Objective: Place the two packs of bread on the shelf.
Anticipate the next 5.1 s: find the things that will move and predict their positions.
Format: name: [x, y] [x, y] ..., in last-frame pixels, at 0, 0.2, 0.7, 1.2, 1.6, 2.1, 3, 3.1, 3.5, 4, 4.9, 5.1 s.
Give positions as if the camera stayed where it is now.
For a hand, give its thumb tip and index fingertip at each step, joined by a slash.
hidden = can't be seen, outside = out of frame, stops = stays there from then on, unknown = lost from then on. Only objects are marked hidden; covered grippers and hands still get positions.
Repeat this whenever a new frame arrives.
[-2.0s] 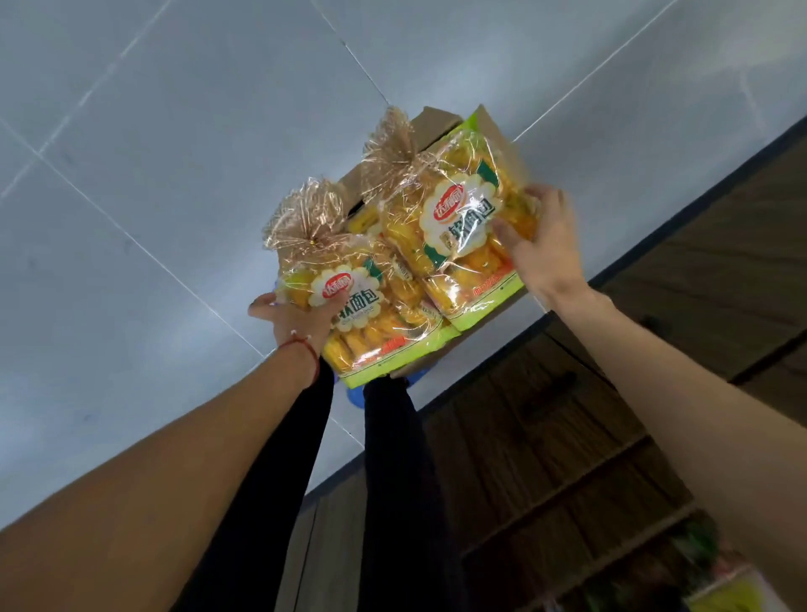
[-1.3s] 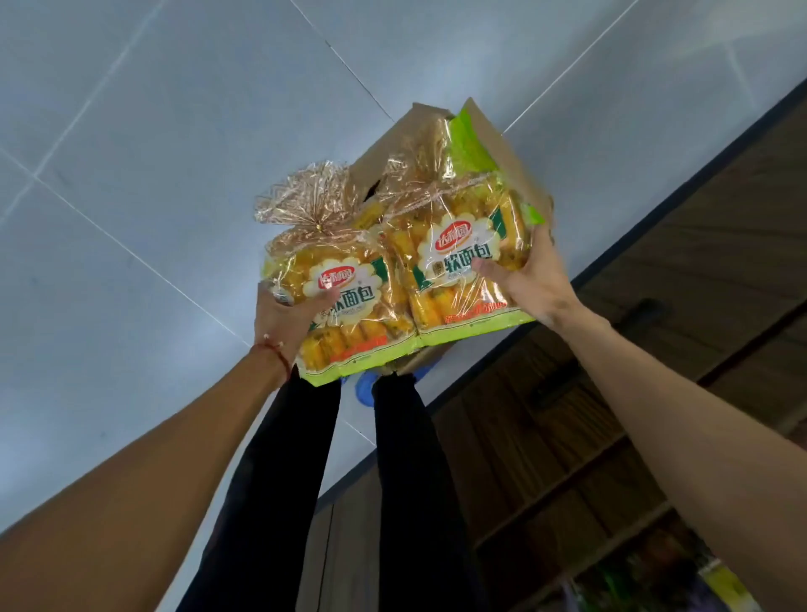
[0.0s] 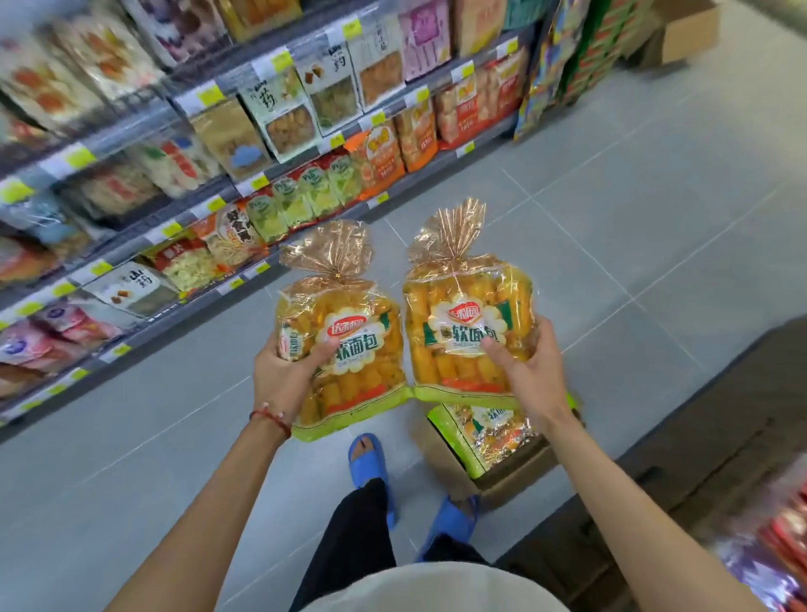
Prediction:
tie-top bag of bread: [344, 347] [282, 295] [177, 154] [269, 34] outside outside outside outside outside outside outside outside
tie-top bag of bread: [469, 331] [412, 272] [311, 141] [383, 28] outside outside outside outside outside outside outside outside
left hand: [338, 344]/[319, 332] [274, 295]/[257, 284] [168, 146]/[155, 139] [263, 16]/[242, 23] outside outside outside outside outside outside outside outside
right hand: [482, 337]/[510, 310] [426, 274]/[456, 251] [325, 143]/[360, 124] [400, 28]/[419, 15] outside outside outside outside outside outside outside outside

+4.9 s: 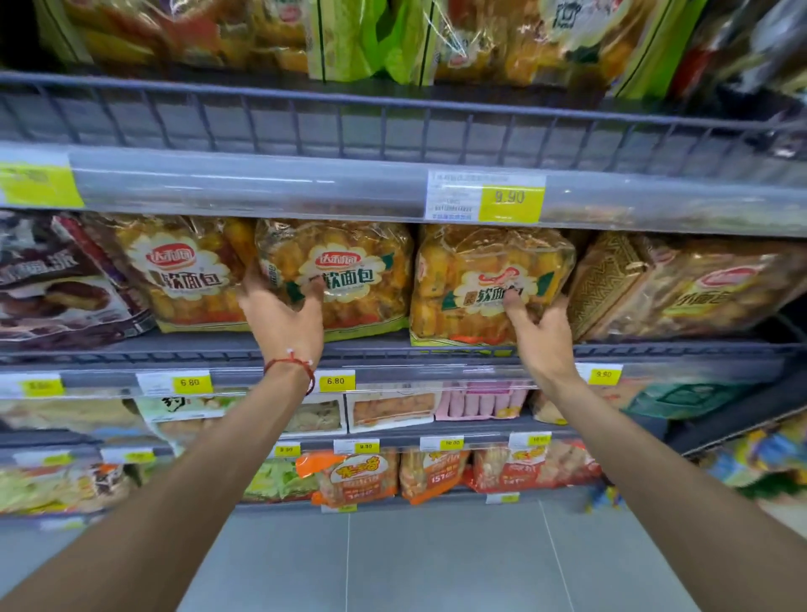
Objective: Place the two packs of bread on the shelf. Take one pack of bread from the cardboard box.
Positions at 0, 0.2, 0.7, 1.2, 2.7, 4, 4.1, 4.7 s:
tie-top bag of bread: [489, 285] [490, 290] [473, 297] stops
left hand: [320, 275]/[266, 265] [309, 297]/[244, 290] [283, 395]/[269, 377] outside unknown
right hand: [508, 288]/[535, 291] [482, 311]/[538, 311] [393, 414]/[420, 376] outside outside outside outside outside

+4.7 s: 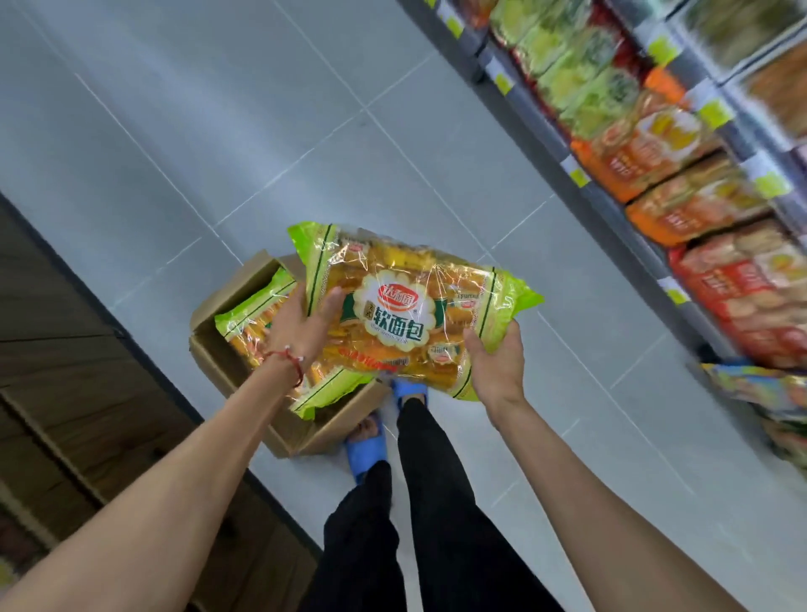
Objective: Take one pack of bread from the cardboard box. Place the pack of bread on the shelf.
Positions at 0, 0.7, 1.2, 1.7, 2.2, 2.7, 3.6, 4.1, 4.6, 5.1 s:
wide green-edged bread pack: [398, 313] outside hidden hidden hidden hidden hidden hidden hidden hidden
left hand: [345, 280]/[315, 282] outside unknown
right hand: [468, 329]/[484, 319] outside unknown

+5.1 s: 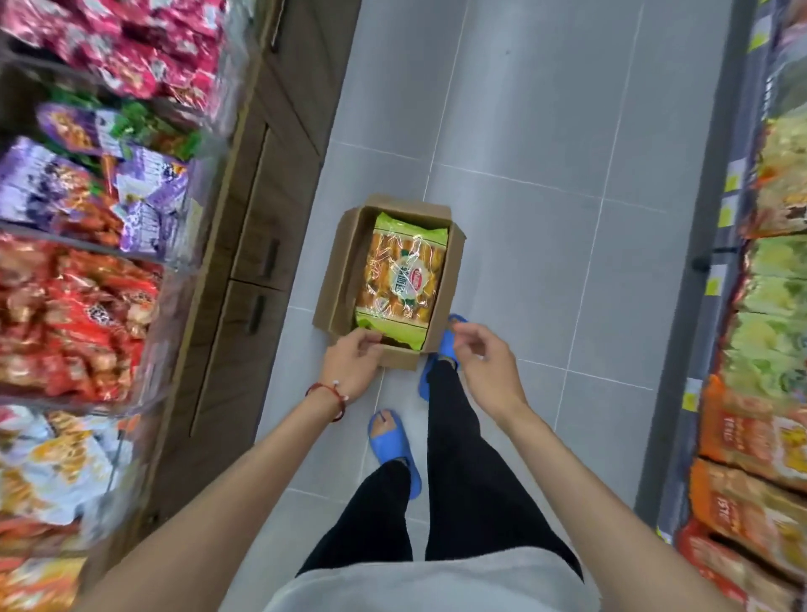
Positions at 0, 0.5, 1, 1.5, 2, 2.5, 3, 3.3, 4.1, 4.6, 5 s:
wide green-edged bread pack: [403, 279] [403, 279] [403, 279] [408, 272] [410, 277] [397, 281] [440, 301] [522, 360] outside hidden hidden
left hand: [377, 344]/[381, 338] [373, 308]/[378, 306] [375, 266]/[377, 261] [409, 252]/[414, 231] [422, 256]/[423, 226] [407, 251]/[393, 235] [440, 255]/[425, 238] [520, 309]/[511, 267] outside unknown
right hand: [461, 342]/[451, 329] [436, 285]/[429, 282] [409, 306]/[416, 310] [401, 322]/[396, 330] [405, 311]/[403, 332] [403, 320]/[414, 337] [449, 358]/[474, 358] [510, 456]/[553, 459] outside unknown

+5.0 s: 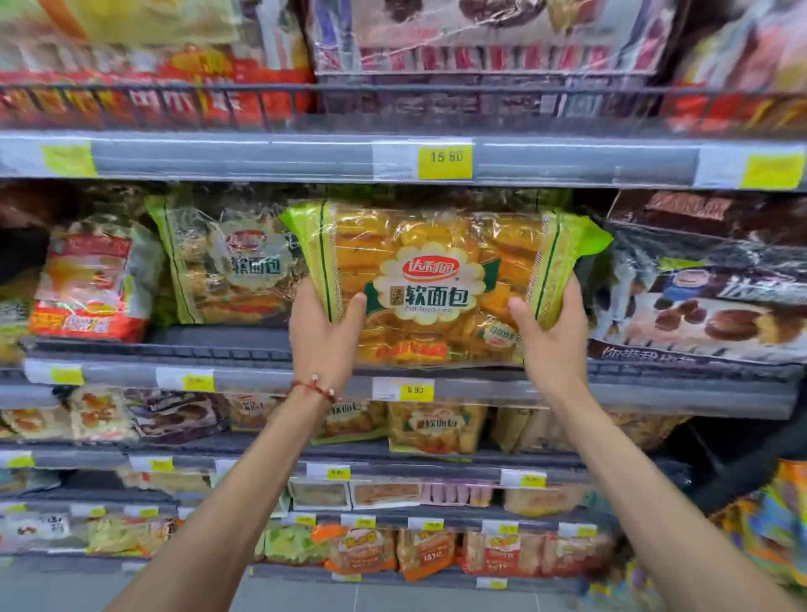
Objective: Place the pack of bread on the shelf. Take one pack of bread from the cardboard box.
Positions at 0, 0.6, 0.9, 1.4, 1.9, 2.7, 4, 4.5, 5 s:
wide green-edged bread pack: [431, 288] [463, 265] stops
left hand: [362, 291]/[343, 274] [413, 259]/[377, 255] [407, 268]/[370, 253] [382, 350]/[370, 320] outside unknown
right hand: [514, 291]/[563, 259] [523, 265]/[555, 252] [523, 271]/[550, 251] [462, 359]/[468, 329] outside/[345, 607] unknown

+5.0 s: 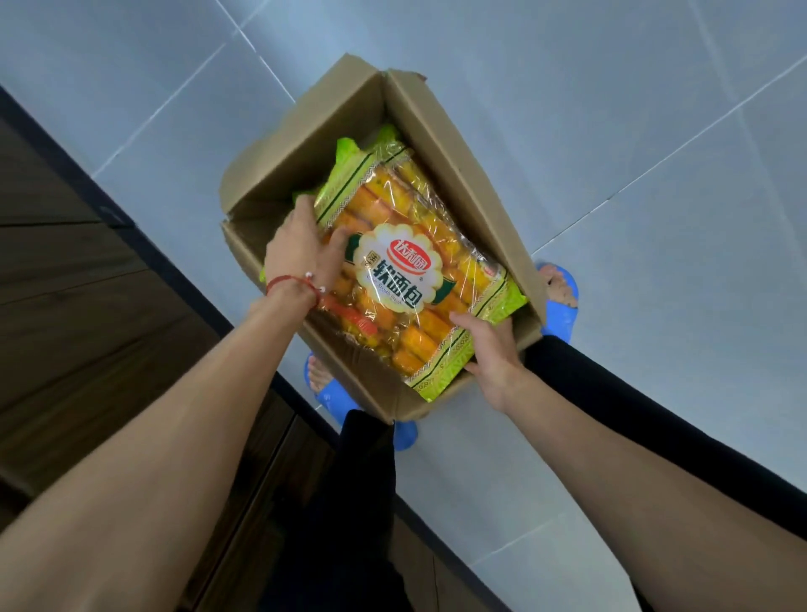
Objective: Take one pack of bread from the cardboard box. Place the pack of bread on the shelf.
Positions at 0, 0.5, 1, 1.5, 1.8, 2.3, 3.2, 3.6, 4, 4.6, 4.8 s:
wide green-edged bread pack: [395, 269] [501, 316] hidden hidden hidden hidden hidden hidden hidden hidden hidden
left hand: [350, 222]/[322, 208] [380, 259]/[302, 242] unknown
right hand: [445, 308]/[477, 298] [661, 396]/[671, 322] unknown

